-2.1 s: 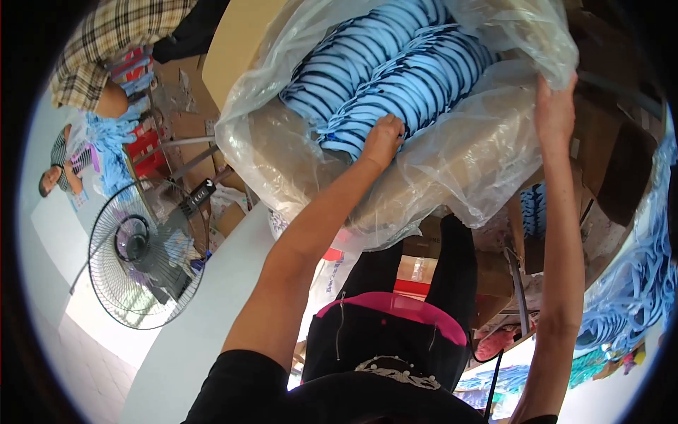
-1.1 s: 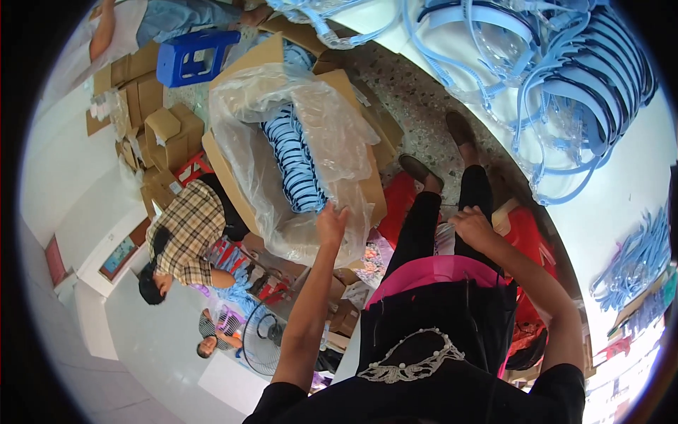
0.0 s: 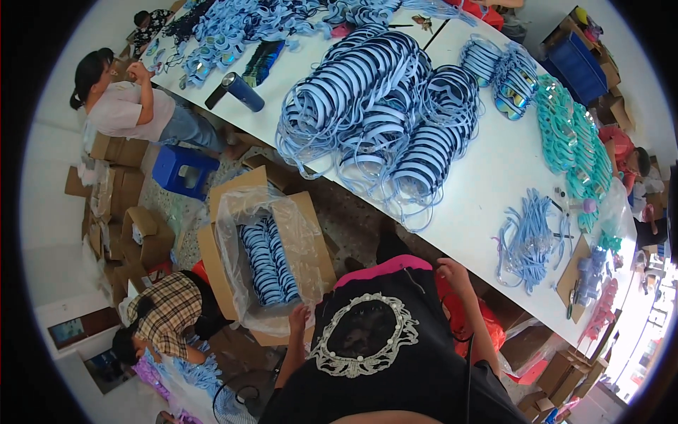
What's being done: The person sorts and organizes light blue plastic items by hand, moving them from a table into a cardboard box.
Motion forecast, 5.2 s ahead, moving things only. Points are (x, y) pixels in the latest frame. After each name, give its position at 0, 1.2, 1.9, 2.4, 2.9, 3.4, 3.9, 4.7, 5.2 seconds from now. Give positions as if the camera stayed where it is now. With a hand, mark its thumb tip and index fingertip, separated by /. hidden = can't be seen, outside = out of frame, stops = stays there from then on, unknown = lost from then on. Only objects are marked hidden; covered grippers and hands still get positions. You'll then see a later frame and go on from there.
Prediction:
stack of light blue goggles: (323, 98) (325, 102) (318, 110) (324, 106) (324, 104) (324, 102) (325, 100) (333, 92) (341, 92)
left hand: (305, 306)/(306, 303) (327, 117)/(320, 119) (320, 129)/(317, 132) (311, 105)/(313, 113) (318, 101)/(307, 105) (325, 104)/(311, 106) (328, 105)/(317, 106) (331, 101)/(320, 102) (337, 96)/(324, 107)
right hand: (442, 269)/(438, 263) (344, 119)/(337, 100) (328, 106)/(335, 102) (335, 119)/(333, 110) (339, 119)/(348, 103) (342, 110)/(352, 91) (352, 103)/(352, 92) (357, 75)/(370, 60) (352, 79)/(370, 62)

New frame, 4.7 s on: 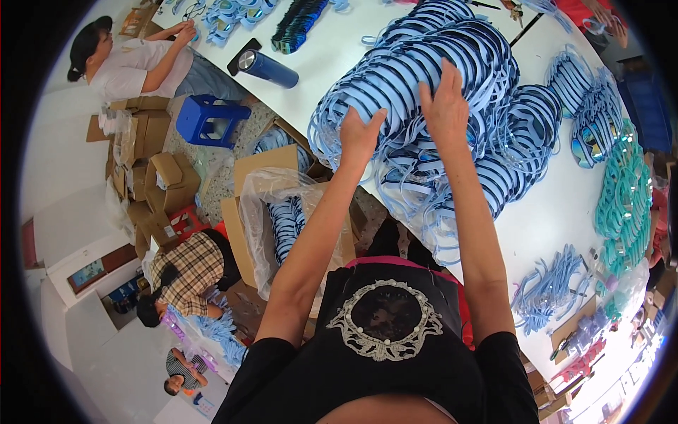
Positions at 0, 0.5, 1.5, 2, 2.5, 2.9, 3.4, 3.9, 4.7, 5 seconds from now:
stack of light blue goggles: (388, 93) (396, 91) (293, 186) (284, 245) (277, 217) (272, 206) (278, 215) stops
stack of light blue goggles: (479, 55) (479, 55) (479, 55) (479, 55) (479, 55) (479, 55) (479, 55) (479, 55) (460, 54) (458, 56)
left hand: (383, 111)/(369, 102) (392, 102)/(374, 106) (289, 223)/(286, 212) (284, 242)/(291, 248) (275, 207)/(278, 214) (275, 206)/(282, 214) (290, 252)/(289, 248) (375, 180)/(380, 169) (434, 47)/(427, 63) (430, 52)/(427, 61)
right hand: (424, 82)/(446, 63) (415, 79)/(442, 55) (295, 197)/(297, 143) (279, 229)/(288, 208) (266, 198)/(264, 186) (273, 201)/(272, 194) (297, 241)/(295, 235) (459, 157)/(452, 144) (460, 87)/(461, 73) (453, 91)/(461, 73)

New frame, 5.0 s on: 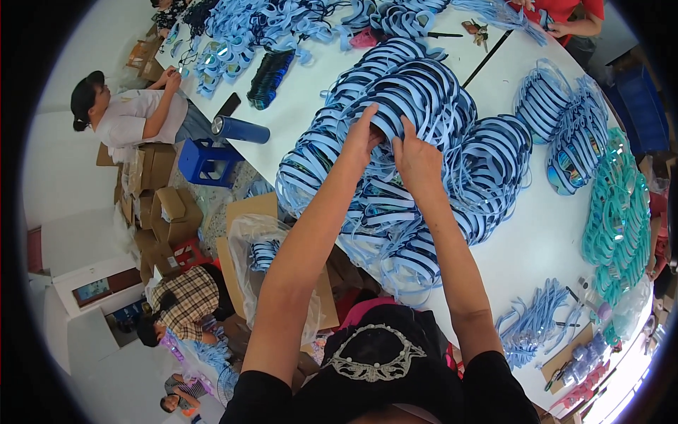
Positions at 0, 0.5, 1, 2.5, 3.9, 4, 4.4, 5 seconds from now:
stack of light blue goggles: (411, 101) (412, 100) (410, 100) (410, 101) (380, 145) (369, 160) (255, 254) (278, 287)
left hand: (375, 104)/(380, 111) (382, 105)/(386, 110) (376, 97)/(387, 109) (381, 107)/(380, 110) (357, 172)/(360, 156) (331, 207)/(338, 192) (244, 291)/(250, 272) (268, 288)/(279, 287)
right hand: (396, 142)/(406, 122) (408, 122)/(405, 112) (410, 128)/(416, 113) (418, 105)/(424, 106) (393, 130)/(411, 101) (368, 157)/(386, 120) (239, 264)/(235, 239) (265, 274)/(271, 262)

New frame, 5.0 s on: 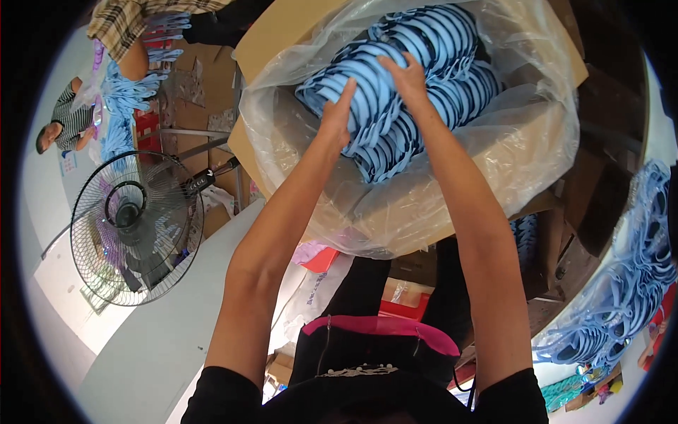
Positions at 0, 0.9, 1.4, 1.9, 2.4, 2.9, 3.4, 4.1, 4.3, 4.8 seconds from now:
stack of light blue goggles: (358, 90) (354, 72) (395, 81) stops
small stack of light blue goggles: (619, 338) (619, 338) (619, 338) (619, 338) (619, 338) (615, 333) (579, 403) (531, 370) stops
left hand: (355, 77)/(352, 88) (370, 62)/(360, 78) (311, 90)/(311, 91) (417, 190)/(416, 164) (617, 352)/(614, 337) (628, 325)/(617, 309) (583, 403)/(584, 390) (539, 354)/(525, 346) (542, 345)/(519, 335) (543, 347)/(533, 345)
right hand: (380, 55)/(398, 51) (407, 45)/(409, 44) (417, 154)/(417, 135) (556, 372)/(565, 361) (613, 360)/(617, 357) (626, 333)/(626, 329) (582, 408)/(590, 402) (531, 387)/(535, 387) (512, 383)/(513, 384) (525, 375)/(524, 376)

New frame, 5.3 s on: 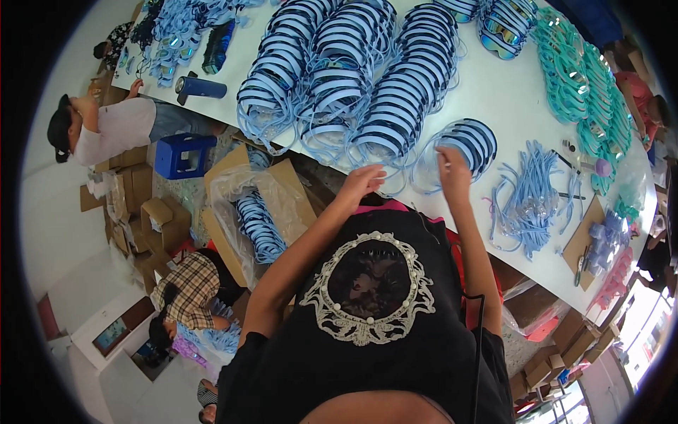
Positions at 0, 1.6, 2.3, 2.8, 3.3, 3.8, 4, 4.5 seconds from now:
small stack of light blue goggles: (466, 148) (466, 148) (466, 148) (466, 148) (471, 139) (469, 151) (458, 168) (307, 212)
stack of light blue goggles: (389, 125) (390, 124) (384, 129) (429, 178) (440, 169) (450, 171) (432, 188) (298, 243)
left hand: (381, 167)/(386, 168) (380, 124)/(385, 132) (374, 136)/(382, 136) (425, 186)/(428, 181) (432, 165)/(429, 171) (455, 168)/(439, 172) (438, 186)/(427, 185) (300, 250)/(300, 239)
right hand: (442, 155)/(440, 147) (398, 117)/(404, 101) (381, 120)/(390, 93) (441, 168)/(460, 154) (478, 141)/(495, 125) (470, 158)/(481, 138) (462, 177)/(472, 157) (314, 223)/(309, 190)

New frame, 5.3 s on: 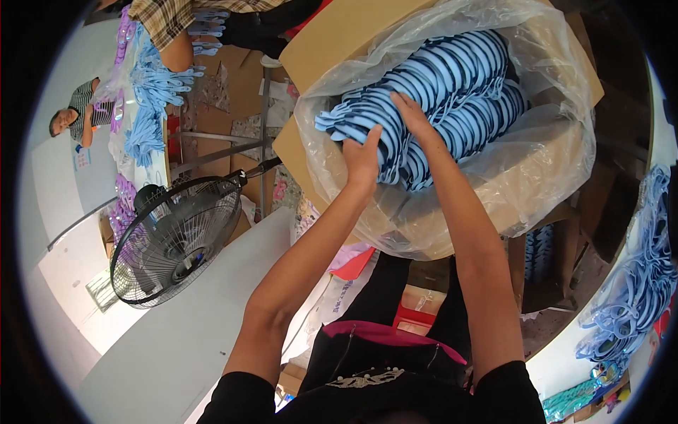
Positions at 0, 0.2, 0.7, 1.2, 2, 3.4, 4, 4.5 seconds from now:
small stack of light blue goggles: (387, 109) (399, 97) (394, 103) (399, 104) (393, 107) (389, 104) stops
stack of light blue goggles: (358, 120) (367, 110) (364, 116) (373, 120) (366, 121) stops
left hand: (379, 127)/(370, 125) (393, 110)/(379, 106) (369, 120)/(365, 122) (371, 100)/(350, 96) (325, 117)/(320, 94) (302, 70)/(311, 50) (379, 212)/(394, 200) (473, 278)/(480, 266)
right hand: (391, 92)/(392, 92) (409, 89)/(415, 82) (397, 92)/(416, 83) (399, 95)/(416, 86) (396, 101)/(407, 86) (364, 95)/(358, 81) (439, 172)/(437, 150) (522, 366)/(527, 357)

